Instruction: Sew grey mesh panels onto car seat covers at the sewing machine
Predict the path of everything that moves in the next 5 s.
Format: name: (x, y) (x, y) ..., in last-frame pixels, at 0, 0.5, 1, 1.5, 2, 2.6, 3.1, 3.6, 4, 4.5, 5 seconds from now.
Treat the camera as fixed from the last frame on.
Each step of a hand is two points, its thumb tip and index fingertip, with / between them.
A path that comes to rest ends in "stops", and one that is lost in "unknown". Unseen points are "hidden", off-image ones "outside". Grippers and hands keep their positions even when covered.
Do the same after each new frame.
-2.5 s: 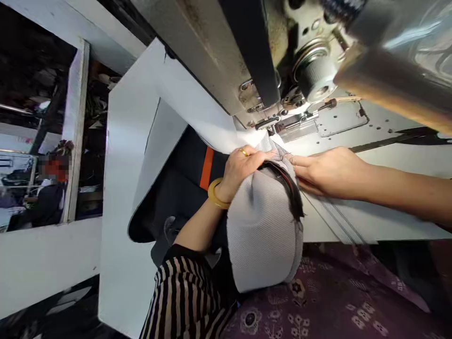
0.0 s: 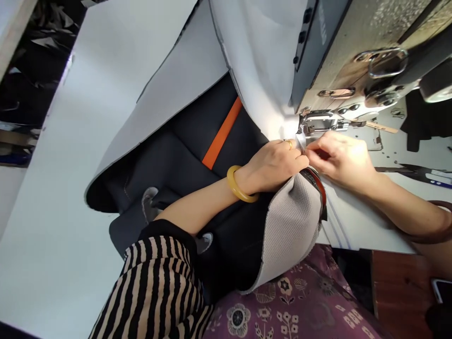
black and grey car seat cover: (210, 160) (209, 159) (209, 160) (212, 158) (213, 155) (214, 144) (216, 154) (216, 153) (217, 150) (217, 153) (218, 157)
white zipper tape: (339, 221) (337, 216) (338, 218) (338, 220) (335, 219) (326, 218) (324, 219) (322, 220) (320, 221) (322, 223) (326, 222)
left hand: (299, 161)/(290, 168) (299, 160)/(289, 168) (300, 160)/(291, 168) (306, 158)/(307, 150) (297, 152)/(288, 160) (299, 139)/(293, 143) (291, 180)/(284, 184) (277, 160)/(276, 162) (284, 181)/(281, 173) (301, 168)/(293, 170) (296, 166)/(297, 157)
right hand: (310, 151)/(309, 156) (318, 154)/(317, 157) (308, 153)/(307, 159) (309, 163)/(302, 165) (311, 165)/(304, 159) (305, 160)/(304, 148) (305, 167)/(296, 157) (304, 174)/(296, 164) (309, 174)/(289, 162) (308, 182)/(296, 169) (313, 188)/(302, 185)

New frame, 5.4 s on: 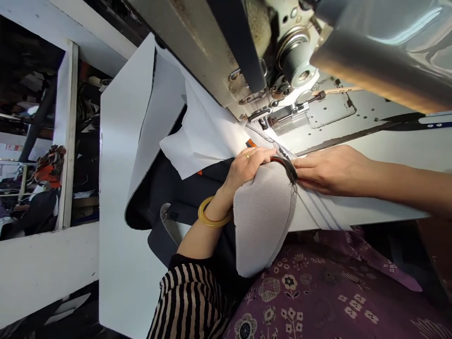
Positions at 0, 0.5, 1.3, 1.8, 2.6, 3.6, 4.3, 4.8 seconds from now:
black and grey car seat cover: (201, 175) (204, 177) (202, 180) (201, 179) (198, 163) (198, 171) (197, 189) (204, 182)
white zipper tape: (318, 207) (323, 204) (323, 204) (326, 204) (326, 195) (322, 202) (337, 205) (324, 208)
left hand: (272, 164)/(276, 152) (280, 165)/(282, 160) (280, 159)/(277, 157) (274, 153)/(273, 153) (267, 132)/(268, 136) unknown
right hand: (297, 177)/(291, 178) (311, 171)/(305, 178) (288, 157)/(293, 161) (295, 162)/(287, 152) (286, 143)/(282, 130) (288, 162)/(278, 147) (296, 168)/(284, 160) (299, 172)/(281, 163)

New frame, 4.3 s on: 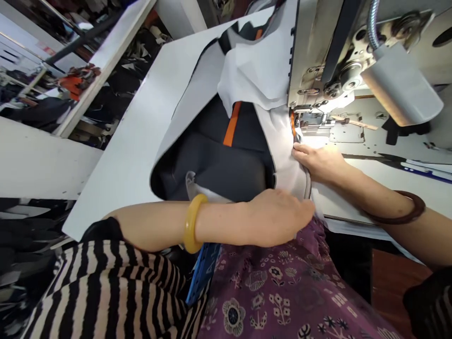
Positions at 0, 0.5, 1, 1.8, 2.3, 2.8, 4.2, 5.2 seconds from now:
black and grey car seat cover: (227, 141) (229, 144) (230, 142) (230, 143) (228, 145) (228, 145) (228, 139) (226, 125)
white zipper tape: (321, 200) (311, 199) (309, 196) (311, 200) (318, 192) (323, 197) (318, 190) (324, 190)
left hand: (298, 224)/(298, 220) (286, 152)/(293, 146) (286, 153)/(293, 153) (284, 155)/(295, 159) (289, 157)/(293, 160) (288, 152)/(290, 158) (292, 135)/(292, 143) (297, 127)/(290, 139)
right hand: (303, 164)/(295, 157) (304, 167)/(291, 159) (305, 175)/(301, 174) (304, 181)/(304, 189) (307, 153)/(312, 155) (301, 154)/(304, 163) (300, 148)/(296, 146) (297, 139)/(297, 137)

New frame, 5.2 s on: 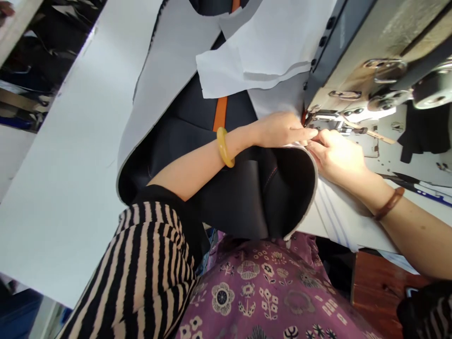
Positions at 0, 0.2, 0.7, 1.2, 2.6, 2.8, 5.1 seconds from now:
black and grey car seat cover: (219, 122) (221, 131) (223, 133) (224, 132) (218, 131) (219, 132) (215, 123)
white zipper tape: (335, 213) (329, 213) (329, 219) (325, 222) (322, 225) (329, 224) (337, 216)
left hand: (314, 139)/(299, 149) (288, 196)/(298, 197) (302, 162)/(285, 174) (287, 186)/(301, 172) (285, 184)/(295, 187) (303, 161)/(309, 162) (290, 154)/(298, 157)
right hand: (306, 149)/(303, 143) (314, 155)/(303, 143) (304, 191)/(300, 177) (312, 198)/(308, 187) (310, 177)/(303, 182) (305, 181)/(303, 182) unknown

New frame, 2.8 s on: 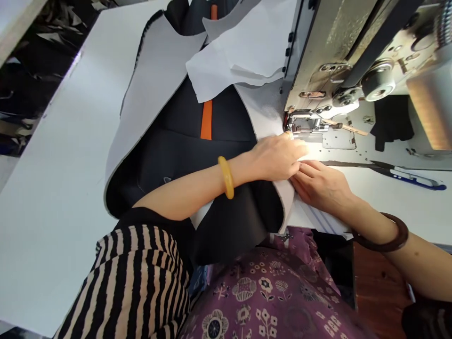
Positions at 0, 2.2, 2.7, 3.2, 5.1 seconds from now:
black and grey car seat cover: (206, 137) (202, 130) (194, 147) (193, 144) (182, 174)
white zipper tape: (319, 217) (325, 207) (325, 207) (325, 207) (298, 225)
left hand: (288, 158)/(294, 159) (276, 153)/(284, 155) (262, 179)/(278, 180) (287, 158)/(298, 157) (279, 202)/(278, 206)

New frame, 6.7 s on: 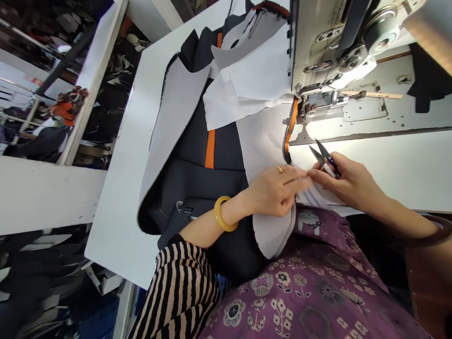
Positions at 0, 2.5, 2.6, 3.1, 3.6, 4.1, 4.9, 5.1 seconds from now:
black and grey car seat cover: (210, 162) (199, 158) (199, 158) (199, 173) (197, 176) (192, 182) (195, 180) (196, 178)
white zipper tape: (314, 195) (235, 155) (245, 162) (267, 190) (272, 189) (280, 189) stops
blue-handled thread snips: (326, 159) (315, 181) stops
left hand: (292, 186)/(305, 185) (221, 147)/(219, 148) (227, 152)/(224, 155) (246, 178)/(240, 177) (249, 174)/(239, 183) (248, 193)/(243, 184) (244, 177)/(239, 182) (249, 178)/(239, 183)
right hand: (305, 172)/(328, 174) (230, 229)/(217, 216) (234, 219)/(227, 207) (245, 210)/(243, 204) (259, 185)/(255, 175) (263, 186)/(258, 176) (261, 188)/(257, 179) (262, 188)/(254, 178)

